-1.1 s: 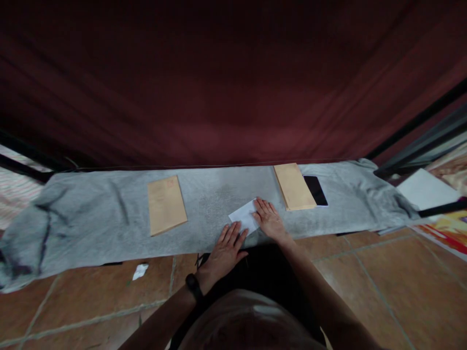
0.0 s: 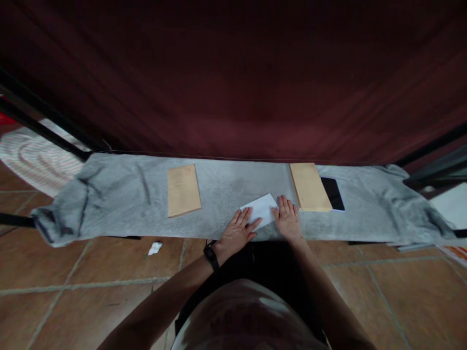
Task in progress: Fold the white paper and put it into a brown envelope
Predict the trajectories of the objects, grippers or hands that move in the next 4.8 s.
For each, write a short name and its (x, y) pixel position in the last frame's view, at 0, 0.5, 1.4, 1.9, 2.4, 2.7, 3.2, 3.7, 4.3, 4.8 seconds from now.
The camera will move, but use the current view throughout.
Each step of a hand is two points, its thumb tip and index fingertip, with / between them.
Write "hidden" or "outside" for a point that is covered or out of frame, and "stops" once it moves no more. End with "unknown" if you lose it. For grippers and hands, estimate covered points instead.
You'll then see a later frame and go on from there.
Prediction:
white folded paper: (259, 211) (260, 211) (265, 200) (261, 211) (262, 210) (261, 213) stops
brown envelope: (184, 190) (184, 190) (184, 190) (184, 190) (184, 190) (184, 190) (183, 189) (199, 194) (210, 201) (202, 199)
left hand: (255, 235)/(262, 220) (255, 235)/(261, 220) (241, 208)/(251, 198) (248, 227)/(254, 220) (261, 221)/(258, 205) (248, 219)/(246, 204) (200, 211)/(196, 202) (217, 213)/(220, 209) (216, 208)/(227, 194) (220, 193)/(219, 195)
right hand: (274, 210)/(280, 198) (277, 210)/(279, 205) (282, 201)/(280, 200) (260, 219)/(259, 208) (260, 224)/(260, 210) (266, 225)/(269, 210) (270, 224)/(273, 209) stops

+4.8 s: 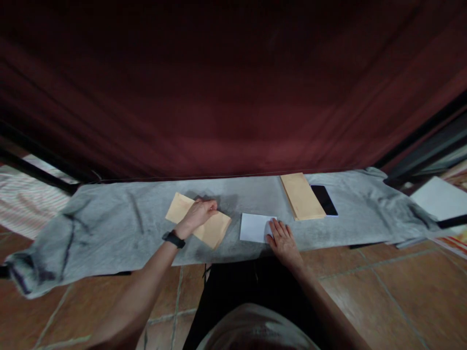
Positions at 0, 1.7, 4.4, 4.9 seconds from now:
brown envelope: (198, 221) (234, 233) (246, 242) (245, 243)
left hand: (216, 213)/(215, 214) (243, 256)/(245, 217) (239, 257)/(251, 229) (241, 255)/(252, 228)

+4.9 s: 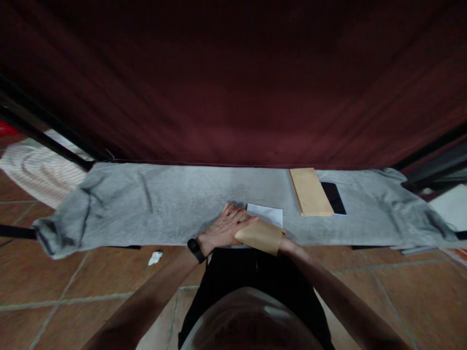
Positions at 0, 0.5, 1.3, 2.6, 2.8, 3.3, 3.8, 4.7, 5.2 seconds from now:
white folded paper: (266, 215) (266, 215) (271, 216) (281, 214) (283, 215) hidden hidden hidden hidden
brown envelope: (250, 231) (240, 224) (220, 216) (247, 218) (248, 218) (249, 217) (260, 201) stops
left hand: (244, 242)/(257, 218) (233, 236)/(244, 208) (211, 229)/(216, 202) (239, 231)/(245, 203) (240, 233)/(246, 204) (240, 231)/(249, 203) (245, 214)/(237, 205) (265, 223)/(260, 218) (265, 224)/(260, 217)

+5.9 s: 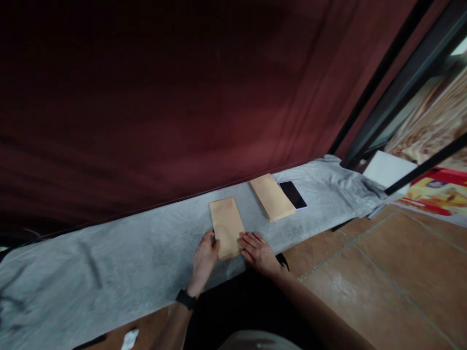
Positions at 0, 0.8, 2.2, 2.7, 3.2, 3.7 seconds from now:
left hand: (221, 241)/(218, 236) (238, 234)/(239, 220) (222, 264)/(230, 250) (236, 269)/(237, 250) (232, 271)/(228, 254) (232, 267)/(231, 250)
right hand: (243, 253)/(237, 242) (243, 253)/(236, 243) (249, 259)/(242, 246) (245, 264)/(239, 249) stops

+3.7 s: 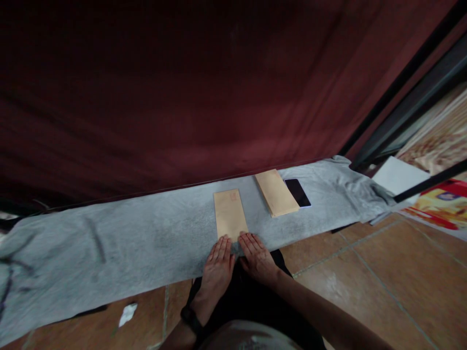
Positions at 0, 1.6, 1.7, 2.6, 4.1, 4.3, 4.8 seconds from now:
brown envelope: (231, 215) (246, 208) (236, 203) (227, 217) stops
left hand: (231, 257)/(231, 241) (238, 232)/(238, 226) (241, 233)/(241, 228) (227, 237)/(224, 248) (239, 241)/(244, 226) (241, 253)/(243, 235) (239, 264)/(239, 242)
right hand: (242, 258)/(238, 240) (243, 232)/(243, 230) (241, 234)/(241, 232) (239, 253)/(234, 237) (247, 245)/(240, 232) (245, 242)/(239, 230) (243, 246)/(240, 229)

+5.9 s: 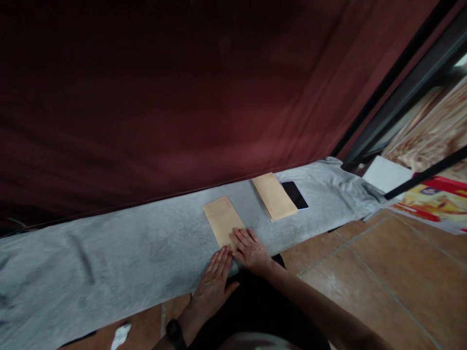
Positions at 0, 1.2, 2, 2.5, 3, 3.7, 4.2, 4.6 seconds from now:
brown envelope: (226, 224) (227, 227) (227, 223) (226, 219) (247, 208) (274, 194) stops
left hand: (235, 280)/(234, 254) (231, 214)/(231, 204) (238, 264)/(236, 247) (229, 252)/(228, 241) (251, 235)/(247, 230) (276, 209)/(267, 204) unknown
right hand: (233, 255)/(230, 237) (240, 264)/(235, 247) (249, 240)/(246, 231) (245, 234)/(245, 233) (270, 222)/(269, 222) (292, 205)/(290, 202) (291, 205)/(290, 207) (292, 200)/(290, 201)

